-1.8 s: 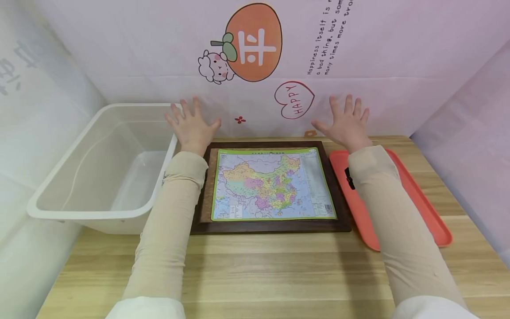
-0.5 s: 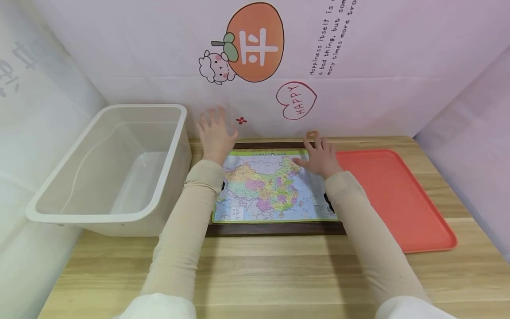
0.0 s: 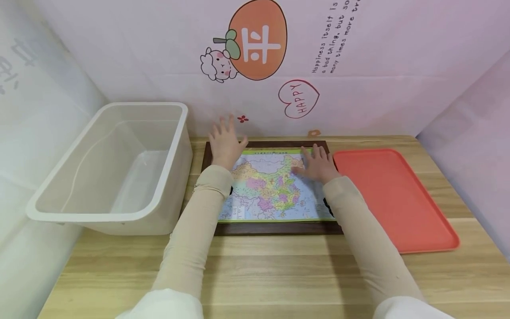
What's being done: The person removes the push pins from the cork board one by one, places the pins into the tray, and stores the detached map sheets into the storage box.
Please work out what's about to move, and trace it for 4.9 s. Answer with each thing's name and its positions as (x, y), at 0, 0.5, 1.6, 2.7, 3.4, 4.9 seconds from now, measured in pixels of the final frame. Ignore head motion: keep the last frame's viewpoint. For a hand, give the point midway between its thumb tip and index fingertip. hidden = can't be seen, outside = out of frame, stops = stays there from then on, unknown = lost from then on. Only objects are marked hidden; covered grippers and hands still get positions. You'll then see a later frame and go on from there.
left hand: (244, 125) (250, 132) (274, 145) (277, 148) stops

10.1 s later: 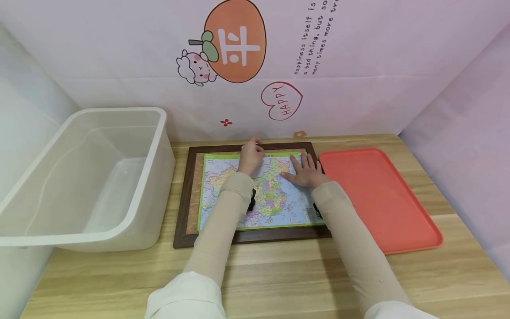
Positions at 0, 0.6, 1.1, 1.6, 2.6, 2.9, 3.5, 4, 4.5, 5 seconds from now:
small metal push pin: hidden hidden hidden hidden hidden hidden (310, 169) (328, 184) (337, 196) (340, 200)
left hand: (268, 146) (269, 147) (274, 149) (277, 151) (301, 160) (309, 163) (326, 175) (338, 185) (347, 189) (351, 186)
right hand: (292, 164) (292, 164) (297, 163) (340, 151) (394, 179) stops

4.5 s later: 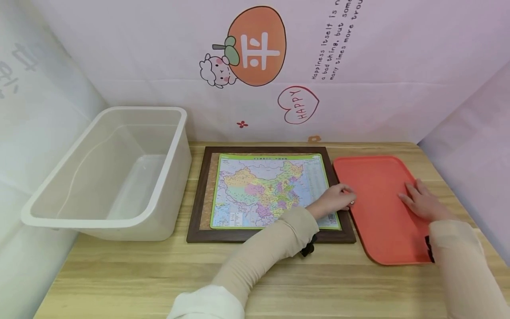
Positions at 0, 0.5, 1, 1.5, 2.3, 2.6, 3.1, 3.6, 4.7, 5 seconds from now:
small metal push pin: (351, 201) (354, 205) (359, 212) stops
left hand: (361, 194) (365, 191) (365, 190) (362, 190) (337, 183) (322, 184) (292, 171) (265, 163) (231, 159) (230, 153)

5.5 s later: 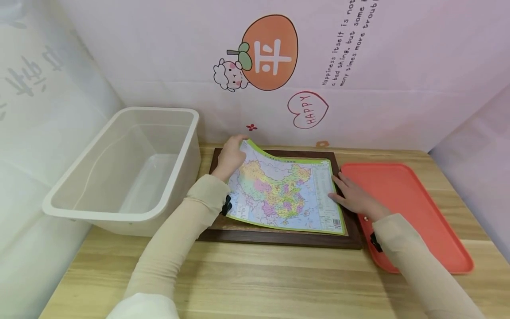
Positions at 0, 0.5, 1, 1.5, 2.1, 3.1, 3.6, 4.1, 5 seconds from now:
green-bordered map sheet of China: (282, 191) (285, 185) (284, 177) (280, 179) (274, 169) (211, 132) (171, 127) (150, 129) (156, 150)
left hand: (250, 144) (264, 131) (263, 112) (255, 122) (237, 114) (137, 103) (91, 109) (70, 121) (78, 122)

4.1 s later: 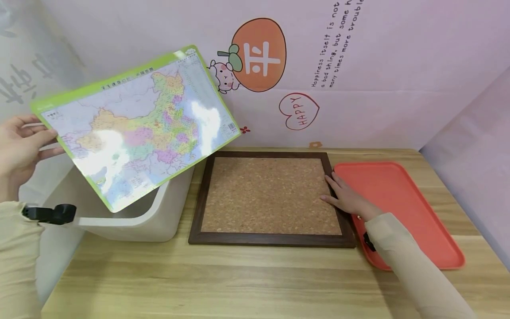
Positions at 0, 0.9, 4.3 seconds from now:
green-bordered map sheet of China: (140, 130) (148, 152) (107, 153)
left hand: (62, 123) (71, 125) (22, 128)

